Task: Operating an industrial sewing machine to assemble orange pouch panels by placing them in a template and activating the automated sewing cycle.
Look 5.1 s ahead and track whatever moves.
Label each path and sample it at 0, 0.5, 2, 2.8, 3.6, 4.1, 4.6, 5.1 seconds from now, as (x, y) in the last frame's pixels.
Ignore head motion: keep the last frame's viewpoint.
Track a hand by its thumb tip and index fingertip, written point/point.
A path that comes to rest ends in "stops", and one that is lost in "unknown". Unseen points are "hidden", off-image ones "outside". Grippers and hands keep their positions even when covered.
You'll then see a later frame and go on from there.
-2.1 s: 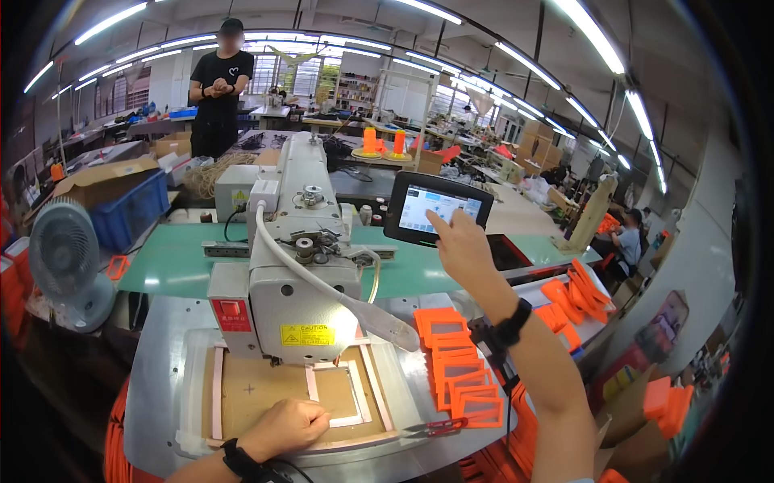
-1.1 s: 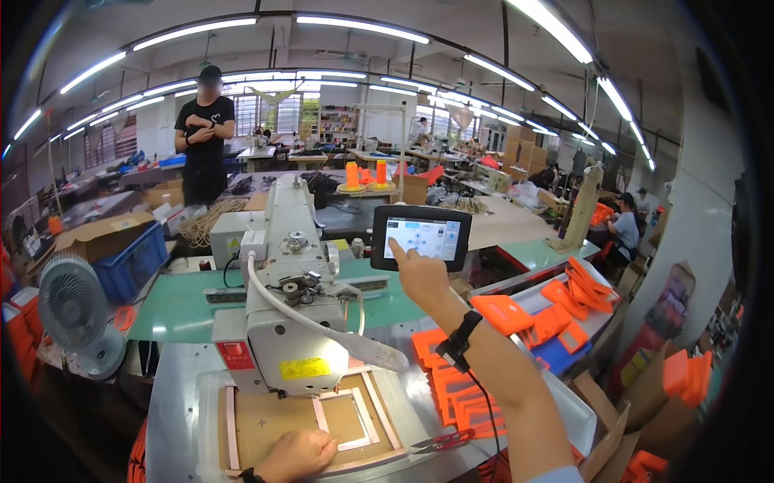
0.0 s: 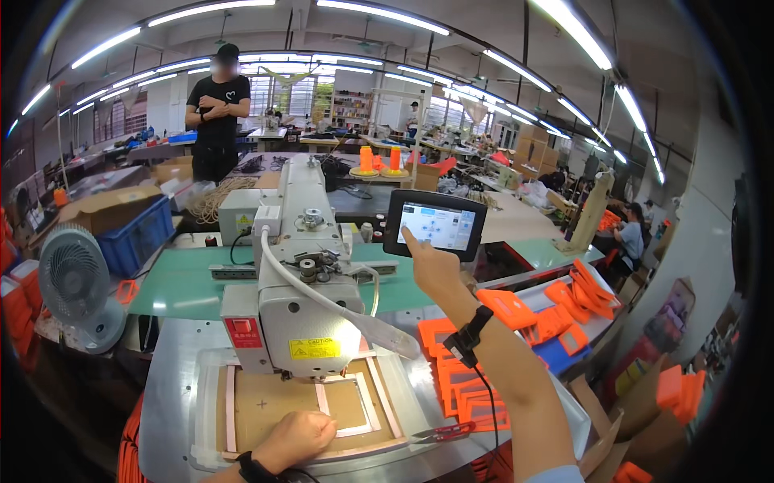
red thread snips: (445, 433) (445, 433) (445, 433) (445, 433) (445, 433) (445, 433) (441, 437) (408, 235)
left hand: (333, 424)/(322, 433) (330, 424)/(320, 434) (330, 426)/(322, 434) (334, 427)/(323, 434) (284, 417)/(269, 436) (314, 448)/(308, 460) (215, 355)/(226, 358) (211, 353)/(219, 353)
right hand: (421, 258)/(407, 226) (425, 274)/(410, 246) (454, 267)/(456, 237) (448, 266)/(457, 243) (337, 383)/(336, 379) (361, 468)/(353, 462) (454, 442)/(454, 434) (437, 248)/(428, 242)

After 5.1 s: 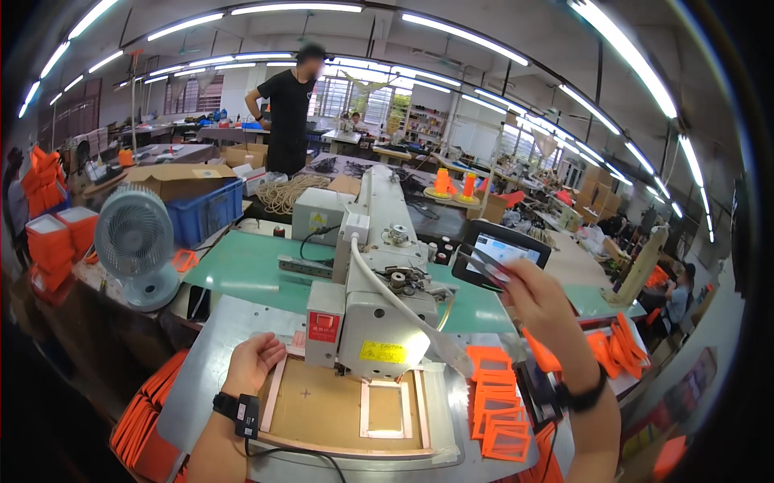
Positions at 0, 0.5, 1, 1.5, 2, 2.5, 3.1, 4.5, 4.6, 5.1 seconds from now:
red thread snips: (486, 266) (417, 263) (424, 265) stops
small orange window frame: (505, 443) (505, 443) (505, 443) (505, 445) (513, 433) (394, 408) (388, 414) stops
left hand: (264, 336)/(271, 338) (264, 336)/(272, 337) (248, 330)/(254, 329) (230, 348)/(237, 332) (344, 439)/(356, 411) (347, 421)/(367, 397) (362, 434)/(370, 406) (367, 432)/(378, 406) stops
right hand: (508, 282)/(500, 275) (435, 275)/(395, 258) (563, 370)/(561, 347) (509, 459)/(528, 437) (533, 430)/(535, 427) (398, 388)/(397, 373) (390, 396)/(387, 380) (409, 426)/(403, 393) (405, 434)/(403, 396) (405, 435)/(408, 398)

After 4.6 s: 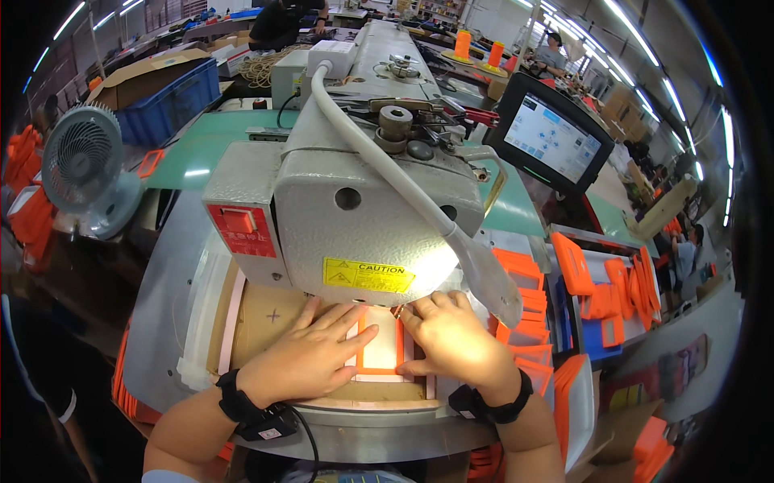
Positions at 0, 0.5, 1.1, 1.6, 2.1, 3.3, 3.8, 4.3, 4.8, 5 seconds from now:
orange pouch panel with silver lining and cross: (579, 408) (579, 408) (579, 408) (579, 408) (579, 408) (578, 396) (578, 396) (583, 402) (629, 379) (618, 369)
right hand: (403, 368)/(404, 314) (404, 367)/(411, 315) (404, 363)/(405, 306) (458, 436)/(475, 418) (445, 458)/(452, 454) (558, 420)/(561, 424) (557, 424)/(565, 423) (571, 431)/(576, 428) (638, 420)/(640, 405) (635, 406)/(634, 391)

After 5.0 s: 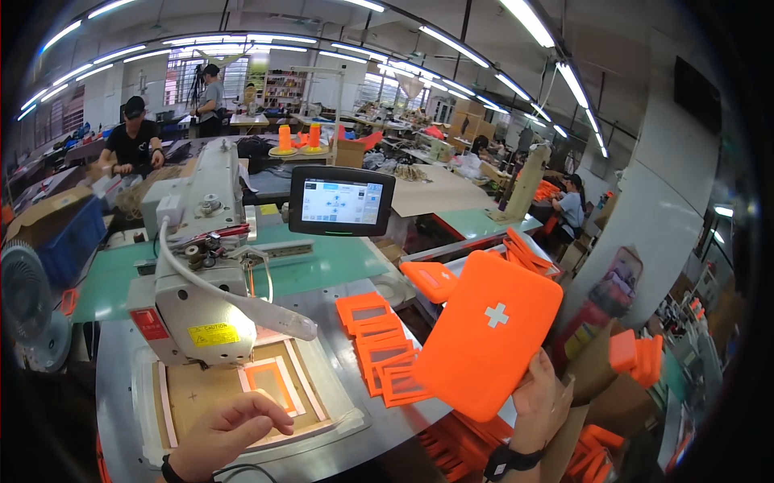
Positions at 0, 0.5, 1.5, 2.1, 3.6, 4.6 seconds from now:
orange pouch panel with silver lining and cross: (489, 334) (323, 468) (212, 433) (220, 398) (234, 397) (231, 395)
left hand: (268, 423)/(284, 422) outside (186, 468)/(180, 454) (191, 444)/(193, 430) (248, 430)/(236, 383) (275, 444)/(263, 400)
right hand: (536, 350)/(529, 340) (435, 468)/(420, 458) (343, 434)/(334, 424) (327, 410)/(320, 402) (328, 424)/(322, 420) (326, 426)/(321, 421)

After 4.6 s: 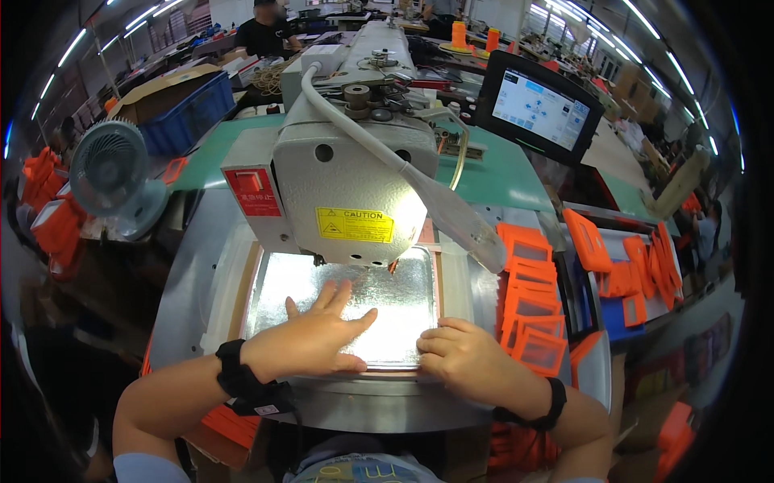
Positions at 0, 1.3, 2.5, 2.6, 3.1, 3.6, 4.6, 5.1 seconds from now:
orange pouch panel with silver lining and cross: (343, 308) (347, 303) (359, 306) (361, 305) (351, 304) (344, 309) (341, 308) (321, 307)
left hand: (365, 372)/(374, 315) (357, 374)/(368, 319) (335, 360)/(360, 304) (332, 359)/(357, 304) (349, 365)/(369, 312) (362, 373)/(377, 323) unknown
right hand: (433, 371)/(430, 363) (439, 339)/(433, 272) (424, 333)/(430, 303) (422, 333)/(428, 303) (434, 338)/(432, 275) (438, 347)/(434, 274) (438, 349)/(434, 273) (419, 350)/(420, 277)

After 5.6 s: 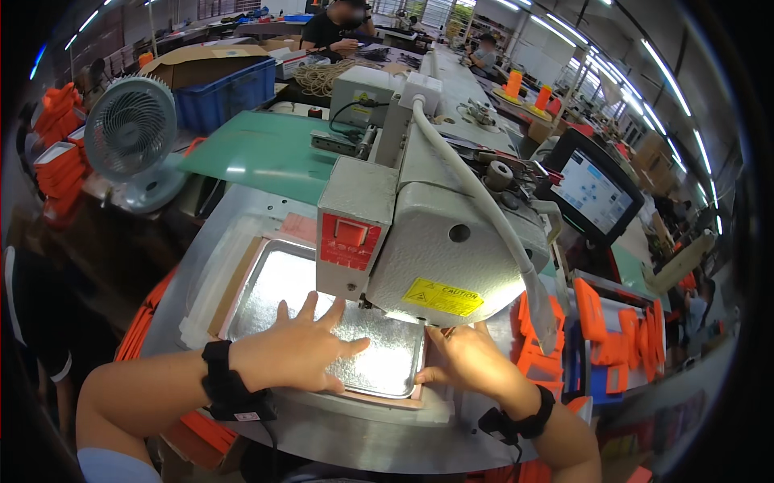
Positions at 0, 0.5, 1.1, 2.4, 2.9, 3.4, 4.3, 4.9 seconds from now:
orange pouch panel with silver lining and cross: (331, 325) (338, 316) (374, 330) (372, 337) (366, 342) (332, 342) (160, 317) (259, 236)
left hand: (337, 390)/(364, 345) (345, 364)/(362, 325) (366, 345)/(358, 315) (374, 386)/(369, 319) (283, 335)/(276, 312) (243, 362)/(231, 307) (154, 380)/(156, 357) (214, 334)/(215, 292)
right hand: (416, 383)/(428, 321) (423, 351)/(429, 315) (461, 309)/(446, 274) (448, 373)/(455, 310) (439, 380)/(458, 361) (414, 362)/(427, 354) (345, 393)/(333, 373) (441, 353)/(431, 353)

